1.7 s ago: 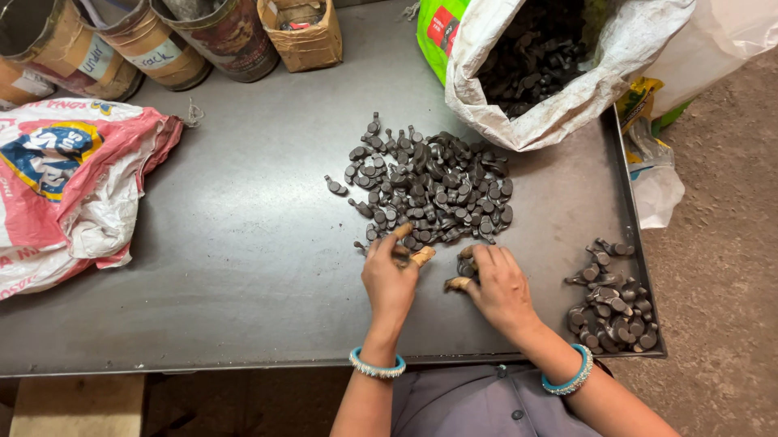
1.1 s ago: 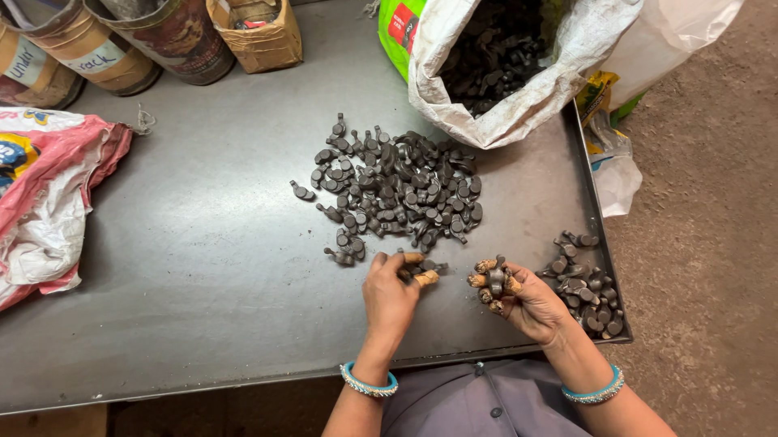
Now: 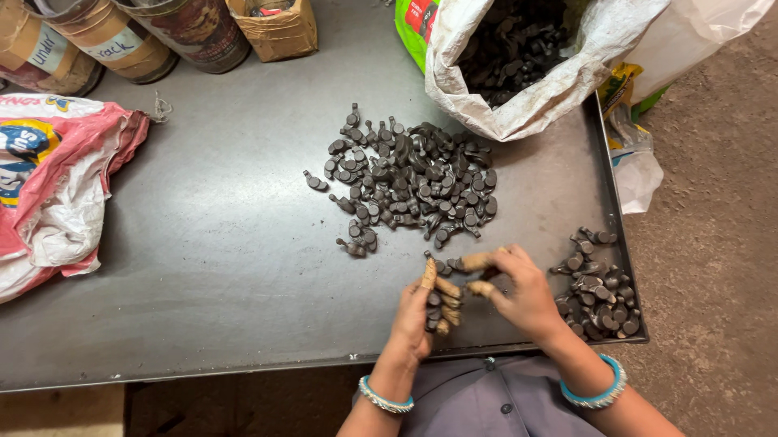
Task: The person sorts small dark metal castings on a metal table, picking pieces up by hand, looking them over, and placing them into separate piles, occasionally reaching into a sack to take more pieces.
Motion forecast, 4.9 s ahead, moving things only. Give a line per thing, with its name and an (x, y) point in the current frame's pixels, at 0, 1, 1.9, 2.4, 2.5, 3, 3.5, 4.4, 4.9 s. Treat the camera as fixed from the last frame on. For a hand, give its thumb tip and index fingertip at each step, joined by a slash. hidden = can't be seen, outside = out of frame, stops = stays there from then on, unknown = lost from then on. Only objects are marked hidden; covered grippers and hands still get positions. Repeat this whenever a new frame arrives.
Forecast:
handful of dark metal castings: (434, 311) (447, 308) (431, 286) (424, 281) (423, 281) (429, 290) (458, 315) (425, 306) (427, 306)
small bunch of dark metal castings: hidden hidden (473, 220) (484, 272) (482, 272) (503, 275) (501, 260) (511, 287) (518, 283)
left hand: (432, 273)/(449, 286) (460, 274)/(469, 279) (430, 260)/(438, 261) (436, 279)/(431, 250) (433, 282)/(430, 255) (447, 287)/(453, 255) (464, 278)/(476, 284) (429, 276)/(439, 277) (428, 279)/(438, 278)
right hand: (476, 290)/(473, 264) (499, 275)/(490, 257) (468, 232)/(471, 206) (496, 287)/(485, 257) (493, 285)/(475, 259) (519, 276)/(508, 262) (513, 278)/(506, 254) (527, 284)/(512, 264) (532, 283)/(507, 272)

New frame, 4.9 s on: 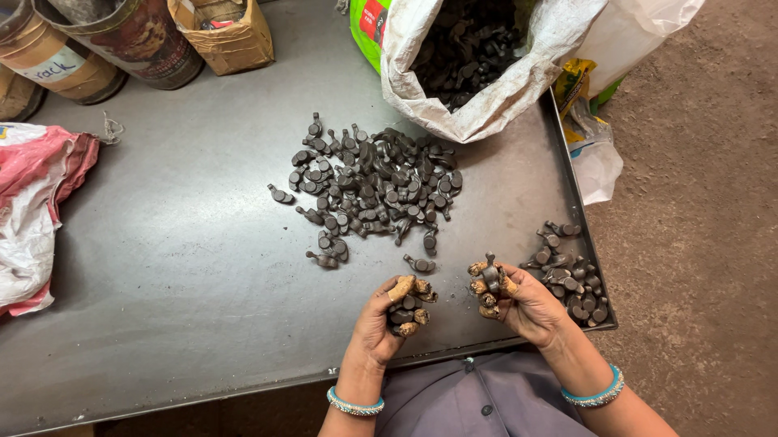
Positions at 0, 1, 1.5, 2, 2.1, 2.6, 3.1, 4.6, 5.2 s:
handful of dark metal castings: (404, 311) (389, 317) (382, 321) (404, 310) (411, 307) (415, 299) (385, 298) (376, 308) (384, 312)
small bunch of dark metal castings: (491, 280) (458, 262) (480, 266) (478, 268) (475, 269) hidden hidden hidden hidden
dark metal casting: hidden hidden hidden hidden hidden hidden (423, 255) (423, 255) (465, 255)
left hand: (403, 284)/(413, 282) (396, 296)/(406, 273) (392, 303)/(397, 279) (412, 292)/(417, 271) (418, 283)/(423, 265) (406, 263)/(428, 271) (375, 269)/(393, 248) (377, 277)/(394, 265) (385, 282)/(406, 270)
right hand: (504, 279)/(480, 270) (456, 275)/(457, 250) (495, 266)/(465, 244) (492, 269)/(462, 250) (488, 270)/(462, 253) (448, 226)/(433, 194) (454, 264)/(438, 237) (466, 266)/(455, 242) (477, 264)/(480, 233)

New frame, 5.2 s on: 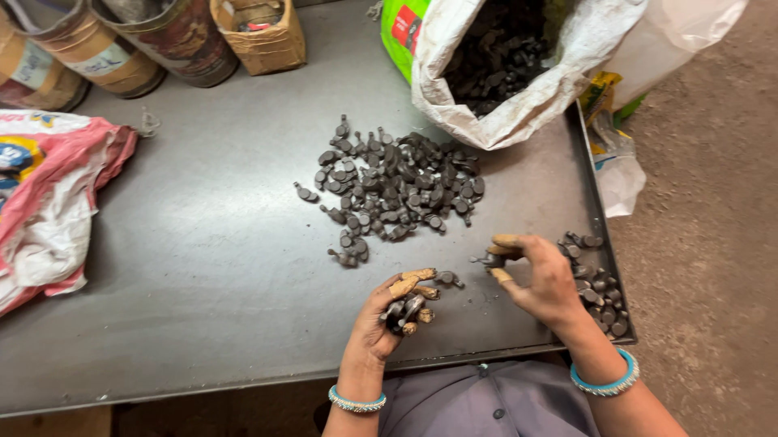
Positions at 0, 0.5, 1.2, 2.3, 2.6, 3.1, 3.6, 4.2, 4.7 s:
handful of dark metal castings: (402, 313) (397, 314) (396, 315) (430, 324) (434, 325) (441, 315) (501, 22) hidden hidden
dark metal casting: (490, 260) (588, 264) hidden hidden hidden hidden hidden hidden hidden
dark metal casting: (447, 279) (447, 279) (441, 276) (472, 281) (476, 289) hidden hidden hidden hidden
small bunch of dark metal castings: hidden hidden hidden hidden hidden hidden (475, 201) (488, 266) (489, 270)
small bunch of dark metal castings: hidden hidden hidden hidden hidden hidden hidden (353, 248) (405, 262)
left hand: (404, 283)/(425, 273) (399, 282)/(421, 271) (397, 286)/(410, 277) (438, 296)/(449, 296) (441, 291)/(453, 295) (426, 277)/(451, 289) (445, 24)/(481, 17) (377, 282)/(349, 210) (430, 289)/(397, 233)
right hand: (497, 271)/(502, 240) (588, 274)/(598, 256) (440, 279)/(435, 265) (491, 280)/(483, 263) (491, 282)/(478, 273) (462, 280)/(460, 271) (463, 228)/(462, 208) (484, 266)/(482, 253) (503, 271)/(508, 254)

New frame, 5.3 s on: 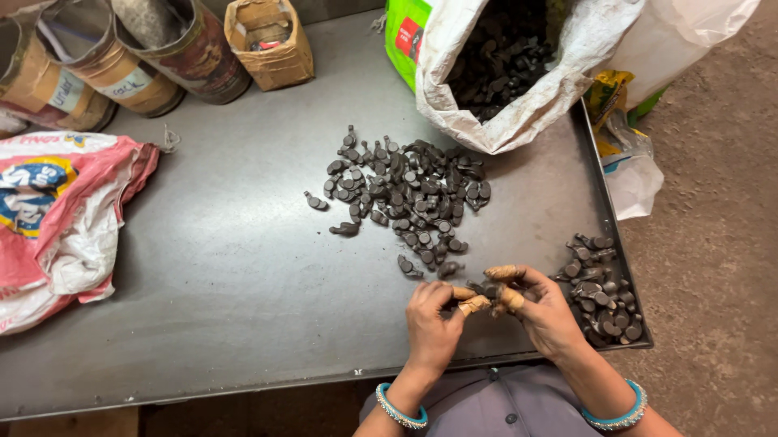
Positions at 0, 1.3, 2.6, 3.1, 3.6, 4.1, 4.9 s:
small bunch of dark metal castings: (489, 293) (683, 269) hidden hidden hidden hidden hidden
small bunch of dark metal castings: (435, 263) (447, 275) (480, 278) (695, 312) hidden hidden hidden
small bunch of dark metal castings: hidden hidden hidden (447, 274) (446, 277) (447, 290) (474, 287)
left hand: (464, 305)/(463, 295) (456, 292)/(450, 254) (458, 276)/(455, 255) (450, 284)/(442, 246) (439, 281)/(440, 267) (434, 278)/(434, 277) (453, 277)/(458, 284)
right hand: (504, 295)/(498, 277) (646, 249)/(659, 243) (496, 274)/(481, 263) (670, 318)/(673, 302) (665, 325)/(679, 315) (507, 303)/(510, 274) (491, 283)/(479, 272)

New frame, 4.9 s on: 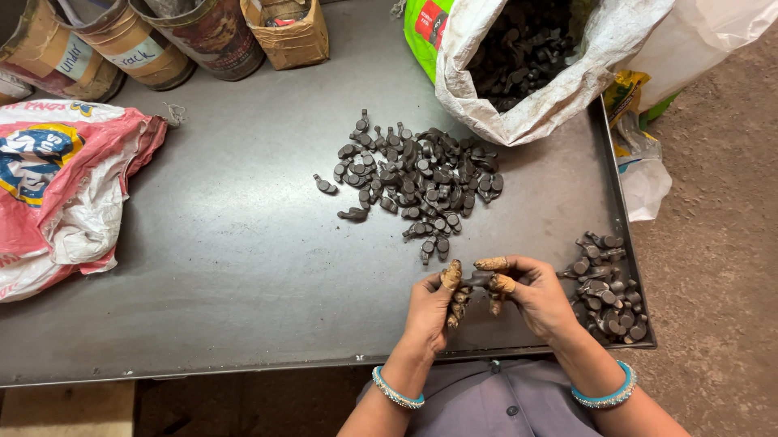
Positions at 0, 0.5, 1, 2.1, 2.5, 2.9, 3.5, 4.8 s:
small bunch of dark metal castings: (478, 282) (485, 280) (689, 299) hidden hidden hidden hidden hidden
small bunch of dark metal castings: hidden hidden (440, 274) (447, 262) (479, 282) (490, 282) (486, 288) hidden
left hand: (457, 270)/(462, 278) (463, 273)/(472, 283) (430, 272)/(417, 252) (397, 261)/(401, 228) (425, 267)/(428, 247) (468, 272)/(470, 263) (461, 276)/(460, 264) (423, 261)/(412, 244)
right hand: (496, 278)/(484, 266) (503, 271)/(501, 273) (670, 280)/(676, 278) (433, 285)/(450, 241) (484, 286)/(489, 258) (506, 275)/(488, 266) (502, 284)/(497, 270) (487, 295)/(490, 270)

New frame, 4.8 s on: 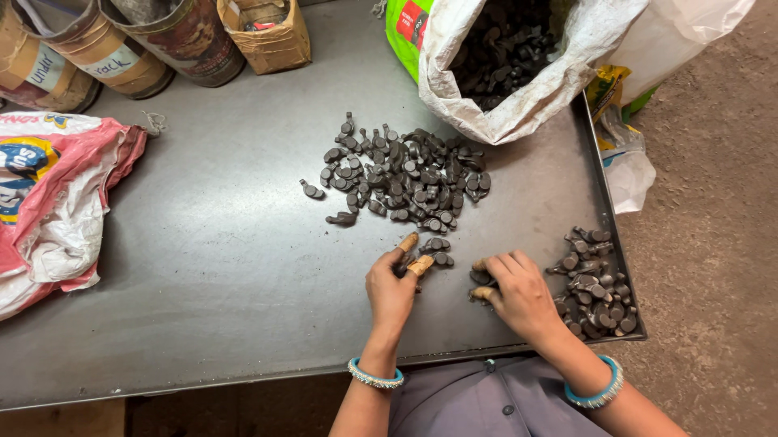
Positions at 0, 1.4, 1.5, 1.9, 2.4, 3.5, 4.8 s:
handful of dark metal castings: (483, 279) (410, 297) (410, 296) (445, 288) (457, 280) (674, 278) hidden
small bunch of dark metal castings: hidden hidden hidden hidden hidden (347, 229) (374, 241)
small bunch of dark metal castings: hidden hidden hidden hidden hidden (454, 271) (475, 260)
left hand: (415, 263)/(403, 246) (411, 265)/(417, 265) (411, 266)/(418, 264) (461, 286)/(456, 282) (457, 285)/(454, 276) (357, 229)/(344, 212) (376, 245)/(364, 220)
right hand: (481, 294)/(483, 268) (467, 248)/(461, 232) (469, 248)/(470, 233) (488, 263)/(486, 247) (486, 268)/(483, 252) (645, 256)/(659, 257) (475, 269)/(476, 248)

